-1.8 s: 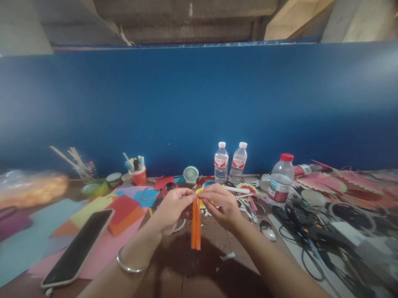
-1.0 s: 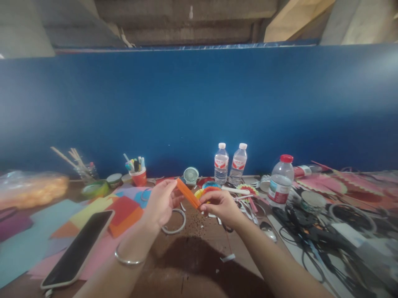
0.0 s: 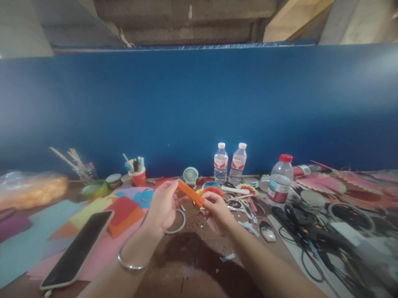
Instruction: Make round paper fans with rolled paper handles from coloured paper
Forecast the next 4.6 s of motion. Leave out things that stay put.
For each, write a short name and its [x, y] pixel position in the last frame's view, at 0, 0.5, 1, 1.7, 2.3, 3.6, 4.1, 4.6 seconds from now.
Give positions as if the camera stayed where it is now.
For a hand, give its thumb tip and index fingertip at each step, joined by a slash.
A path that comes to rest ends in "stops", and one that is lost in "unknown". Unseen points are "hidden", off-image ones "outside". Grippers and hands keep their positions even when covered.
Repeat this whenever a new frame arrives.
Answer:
orange folded paper strip: [191, 194] [190, 192] [192, 189] [194, 191] [208, 236] [204, 247] stops
left hand: [181, 182]/[179, 184] [179, 182]/[178, 184] [180, 182]/[177, 185] [180, 186]/[179, 189] [201, 249]/[206, 249] [195, 254]/[199, 257] [192, 250]/[197, 256] [191, 253]/[196, 258]
right hand: [202, 201]/[202, 202] [202, 200]/[202, 200] [205, 194]/[205, 198] [201, 199]/[206, 182] [215, 241]/[212, 225] [211, 250]/[210, 252] [211, 245]/[209, 248] [209, 245]/[205, 246]

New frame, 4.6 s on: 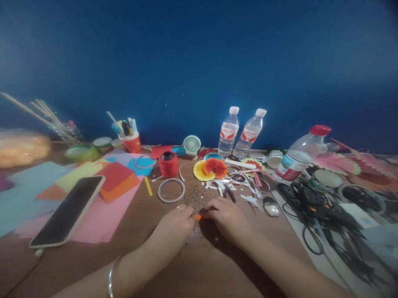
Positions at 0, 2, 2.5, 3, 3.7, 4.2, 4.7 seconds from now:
orange folded paper strip: [199, 217] [196, 217] [197, 217] [198, 217] [198, 217] [201, 215] [207, 222]
thin white tape roll: [171, 190] [171, 190] [171, 190] [171, 190] [171, 188] [180, 191] [188, 201]
right hand: [207, 216]/[202, 217] [209, 213]/[204, 215] [205, 218]/[203, 217] [215, 209]/[215, 217] [218, 210]/[218, 212] [217, 203]/[216, 206] [205, 212]/[202, 210]

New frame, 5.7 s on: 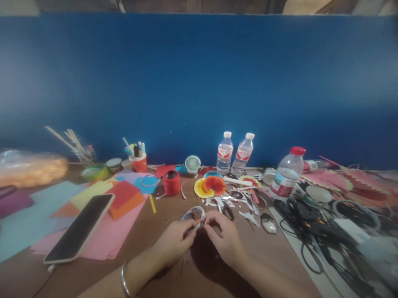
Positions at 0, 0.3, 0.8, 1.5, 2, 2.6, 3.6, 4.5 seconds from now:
orange folded paper strip: [203, 219] [203, 219] [203, 219] [210, 221] [216, 223] [214, 226] [225, 217] [222, 221]
thin white tape roll: [193, 219] [194, 219] [182, 200] [172, 206] stops
left hand: [197, 231]/[201, 234] [198, 231]/[202, 239] [183, 209]/[188, 212] [196, 220]/[200, 220] [196, 220]/[199, 223] [207, 208]/[204, 204] [213, 219]/[213, 208] [214, 220]/[213, 210]
right hand: [209, 226]/[206, 227] [205, 234]/[206, 234] [219, 218]/[226, 214] [218, 209]/[219, 209] [222, 210]/[221, 210] [222, 208]/[222, 205] [220, 207]/[228, 204] [219, 209]/[223, 208]

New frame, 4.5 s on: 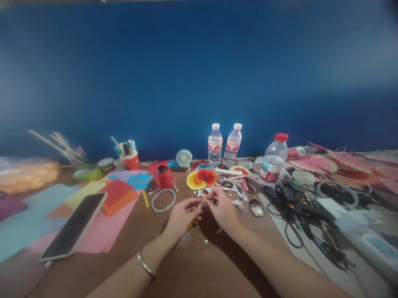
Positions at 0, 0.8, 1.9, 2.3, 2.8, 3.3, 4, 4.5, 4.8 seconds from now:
right hand: [207, 199]/[210, 198] [208, 201]/[206, 200] [206, 201]/[206, 196] [206, 201]/[206, 196] [205, 201]/[206, 197] [205, 202]/[205, 195] [207, 199]/[211, 189] [199, 205]/[199, 205] [202, 204]/[203, 206]

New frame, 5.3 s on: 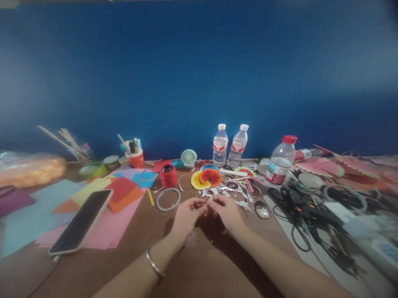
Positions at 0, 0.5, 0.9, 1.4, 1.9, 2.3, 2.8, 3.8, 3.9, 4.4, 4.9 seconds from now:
orange folded paper strip: [207, 204] [202, 208] [205, 205] [205, 206] [205, 205] [206, 205] [206, 205] [205, 206] [205, 206] [203, 210] [199, 202]
left hand: [208, 207]/[207, 203] [203, 204]/[205, 203] [205, 207]/[207, 208] [204, 207]/[207, 207] [205, 207]/[206, 206] [204, 207]/[206, 207] [204, 209]/[207, 209] [205, 209]/[206, 209] [205, 209]/[206, 210] [203, 208]/[205, 209] [201, 202]/[201, 202]
right hand: [209, 200]/[210, 204] [210, 204]/[206, 204] [209, 204]/[205, 205] [209, 205]/[205, 207] [209, 204]/[206, 206] [210, 205]/[207, 208] [210, 207]/[208, 209] [211, 207]/[206, 208] [211, 207]/[206, 209] [220, 197]/[218, 198] [217, 198]/[216, 195]

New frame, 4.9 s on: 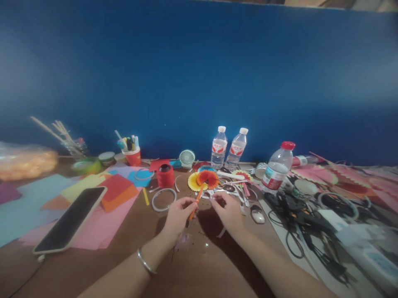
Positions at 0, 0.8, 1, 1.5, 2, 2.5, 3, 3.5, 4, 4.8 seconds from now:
orange folded paper strip: [196, 204] [200, 206] [205, 206] [216, 199] [214, 192] [218, 192] [217, 196] [219, 197] [220, 195] [218, 203]
red-orange pleated paper fan: [207, 180] [207, 180] [207, 180] [208, 179] [208, 176] [192, 169] [199, 188] [198, 190] [198, 188] [199, 191]
left hand: [198, 204]/[198, 203] [202, 206]/[201, 207] [205, 209]/[205, 212] [199, 186]/[202, 181] [206, 177]/[209, 164] [199, 172]/[199, 172] [205, 191]/[203, 185] [203, 192]/[205, 190] [204, 194]/[196, 178] [205, 197]/[200, 184]
right hand: [214, 200]/[213, 198] [208, 200]/[205, 197] [206, 205]/[204, 205] [218, 192]/[218, 193] [215, 193]/[212, 194] [217, 193]/[218, 193] [211, 199]/[217, 199] [215, 197]/[218, 195] [217, 196]/[220, 196] [214, 197]/[218, 202]

